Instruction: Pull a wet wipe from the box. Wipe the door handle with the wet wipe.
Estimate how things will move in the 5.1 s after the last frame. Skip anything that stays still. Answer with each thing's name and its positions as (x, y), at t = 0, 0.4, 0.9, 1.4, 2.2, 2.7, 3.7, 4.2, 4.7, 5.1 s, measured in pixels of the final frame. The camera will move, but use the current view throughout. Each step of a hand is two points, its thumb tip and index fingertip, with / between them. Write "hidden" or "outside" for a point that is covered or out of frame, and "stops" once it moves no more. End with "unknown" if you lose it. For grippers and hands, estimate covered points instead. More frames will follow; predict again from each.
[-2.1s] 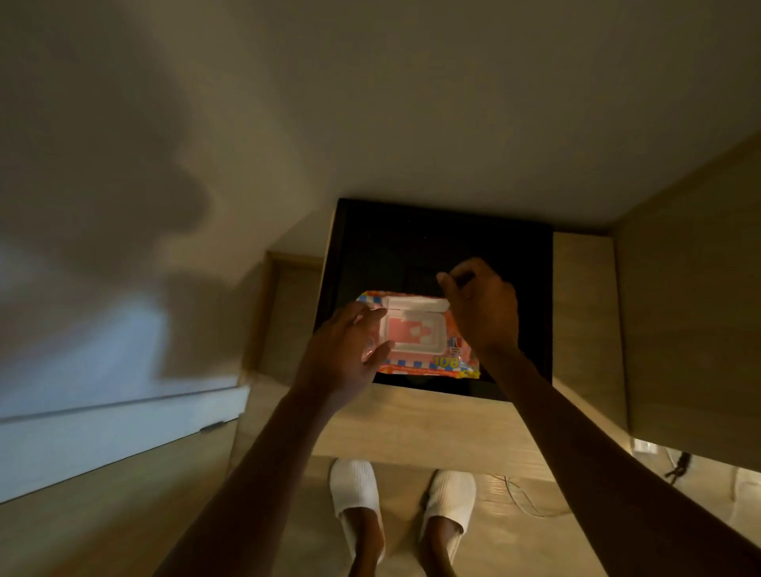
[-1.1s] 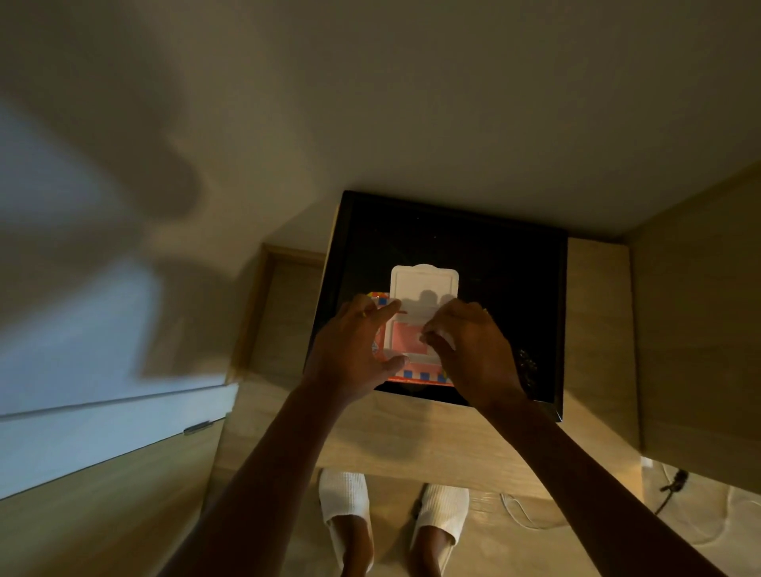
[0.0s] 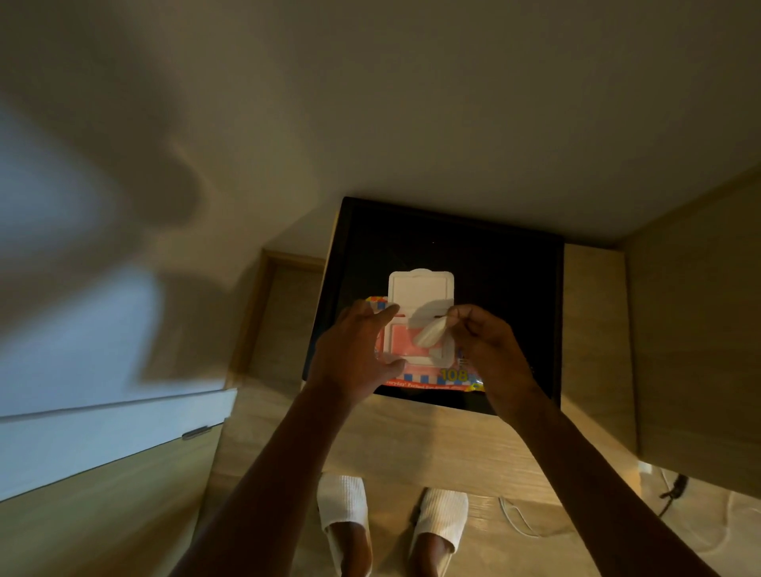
orange wet wipe pack with white flip lid: (419, 347) (419, 350) (414, 346) (414, 348) (419, 347) (420, 346) (425, 349) (430, 355) (449, 426) (449, 426)
white wet wipe: (433, 332) (437, 333) (436, 334) (436, 332) (448, 323) (441, 310) (507, 290) (553, 302) hidden hidden
left hand: (408, 356)/(393, 296) (408, 355)/(393, 296) (406, 354)/(393, 297) (404, 355)/(390, 296) (407, 355)/(390, 294) (405, 355)/(390, 296) (409, 357)/(394, 298) (398, 375)/(391, 327) unknown
right hand: (453, 323)/(440, 320) (464, 319)/(453, 315) (426, 334)/(429, 317) (448, 314)/(450, 313) (467, 304)/(464, 307) (473, 294)/(467, 292) (561, 246)/(538, 246) (601, 240)/(575, 239) unknown

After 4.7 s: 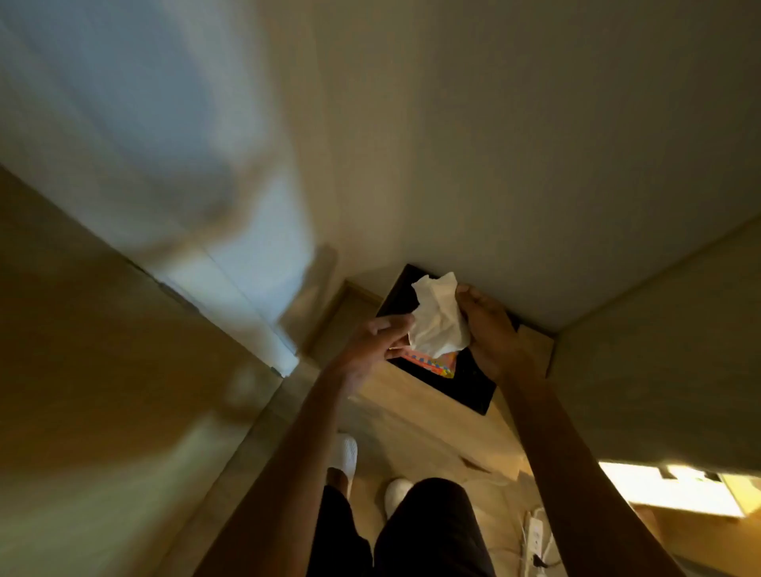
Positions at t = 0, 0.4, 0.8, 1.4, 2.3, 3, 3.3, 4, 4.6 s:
white wet wipe: (438, 315) (323, 372) outside outside outside outside outside outside outside
left hand: (409, 323)/(415, 326) (284, 371)/(289, 367) outside outside outside outside outside outside outside
right hand: (457, 292)/(442, 297) (330, 349)/(332, 349) (25, 567)/(42, 533) outside outside outside outside outside outside

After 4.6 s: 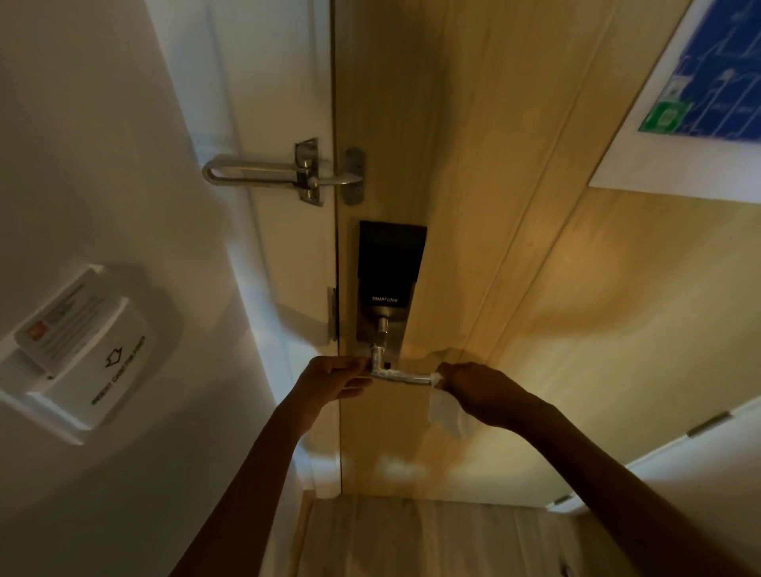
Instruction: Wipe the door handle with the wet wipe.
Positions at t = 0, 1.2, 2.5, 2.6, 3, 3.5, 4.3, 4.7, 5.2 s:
white wet wipe: (446, 406) (444, 376) (446, 395) (445, 394) (445, 386) (453, 391) (456, 389) (438, 381) (422, 390)
left hand: (364, 361)/(372, 362) (363, 355)/(375, 364) (364, 356)/(374, 365) (364, 356)/(374, 365) (365, 356)/(374, 365) (362, 355)/(374, 364) (352, 344)/(375, 363) (344, 339)/(375, 363) (359, 352)/(374, 364)
right hand: (439, 384)/(438, 378) (433, 365)/(425, 370) (439, 364)/(440, 362) (438, 368)/(434, 375) (431, 388)/(433, 391) (451, 382)/(446, 374) (448, 388)/(456, 372) (428, 383)/(431, 367) (420, 371)/(415, 366)

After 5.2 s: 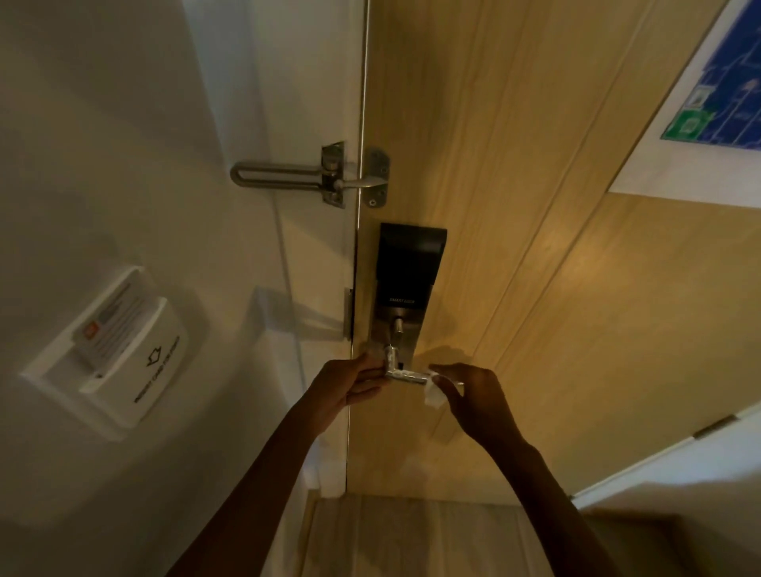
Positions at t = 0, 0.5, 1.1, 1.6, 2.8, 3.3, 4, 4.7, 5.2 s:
white wet wipe: (436, 390) (385, 378) (400, 382) (414, 387) (419, 398) (413, 396) (465, 396) (404, 388) hidden
left hand: (374, 353)/(387, 364) (353, 337)/(368, 355) (366, 332)/(370, 343) (368, 335)/(372, 346) (367, 336)/(367, 350) (368, 337)/(366, 354) (367, 336)/(365, 358) (369, 340)/(372, 353) (369, 338)/(371, 356)
right hand: (435, 372)/(430, 367) (394, 361)/(392, 368) (395, 364)/(396, 373) (420, 381)/(415, 382) (418, 391)/(421, 378) (415, 389)/(413, 375) (475, 388)/(460, 383) (405, 395)/(404, 363) (424, 384)/(418, 369)

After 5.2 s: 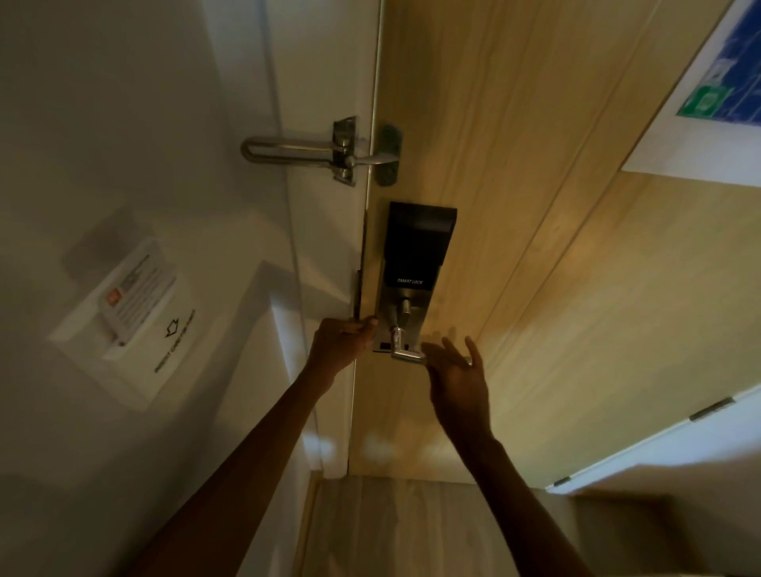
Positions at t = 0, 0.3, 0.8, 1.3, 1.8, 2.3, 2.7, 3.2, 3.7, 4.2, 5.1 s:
white wet wipe: hidden hidden hidden (406, 359) (406, 356) (485, 384) (433, 373) (468, 375) (466, 367) (415, 342) (392, 344)
left hand: (376, 320)/(378, 338) (375, 322)/(378, 332) (375, 321)/(378, 332) (375, 322)/(377, 337) (375, 321)/(376, 338) (379, 320)/(377, 336) (377, 319)/(370, 345) (376, 321)/(374, 343) (374, 320)/(372, 342) (370, 306)/(375, 314) (372, 301)/(375, 318)
right hand: (430, 365)/(424, 350) (424, 356)/(412, 356) (408, 354)/(400, 351) (398, 366)/(403, 348) (408, 372)/(408, 352) (492, 376)/(487, 370) (434, 377)/(429, 368) (469, 374)/(465, 368) (473, 365)/(478, 353) (422, 336)/(420, 322) (385, 343)/(389, 335)

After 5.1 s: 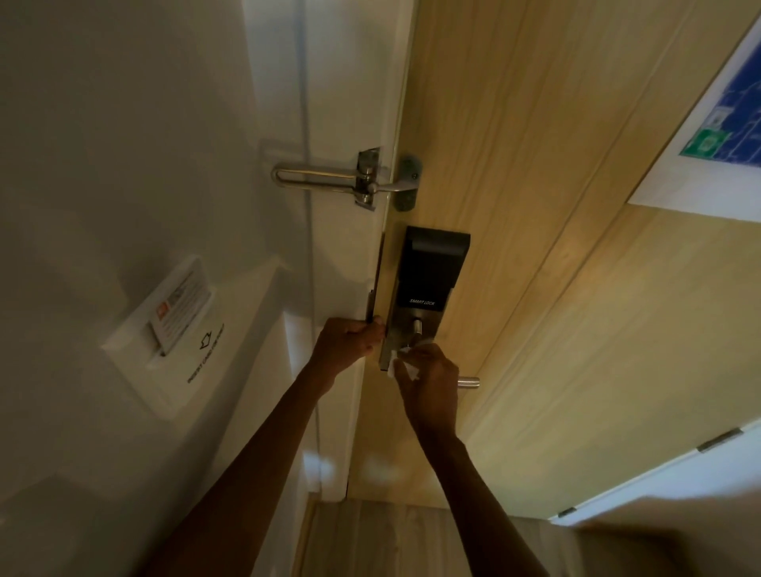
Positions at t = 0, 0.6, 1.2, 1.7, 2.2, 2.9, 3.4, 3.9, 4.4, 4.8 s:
white wet wipe: (402, 363) (412, 370) (473, 382) (403, 381) (403, 374) (402, 370) (414, 392) (482, 398) (411, 368) (415, 371)
left hand: (383, 320)/(385, 337) (384, 322)/(389, 328) (386, 323)/(390, 327) (386, 317)/(393, 323) (387, 310)/(390, 316) (386, 309)/(389, 318) (386, 311)/(388, 319) (387, 311)/(388, 323) (387, 313)/(388, 326) (387, 313)/(386, 330)
right hand: (395, 362)/(399, 355) (412, 360)/(412, 371) (473, 368)/(469, 380) (404, 392)/(400, 381) (394, 380)/(391, 366) (400, 364)/(390, 356) (422, 388)/(401, 382) (492, 388)/(485, 381) (419, 364)/(410, 365) (425, 368)/(417, 363)

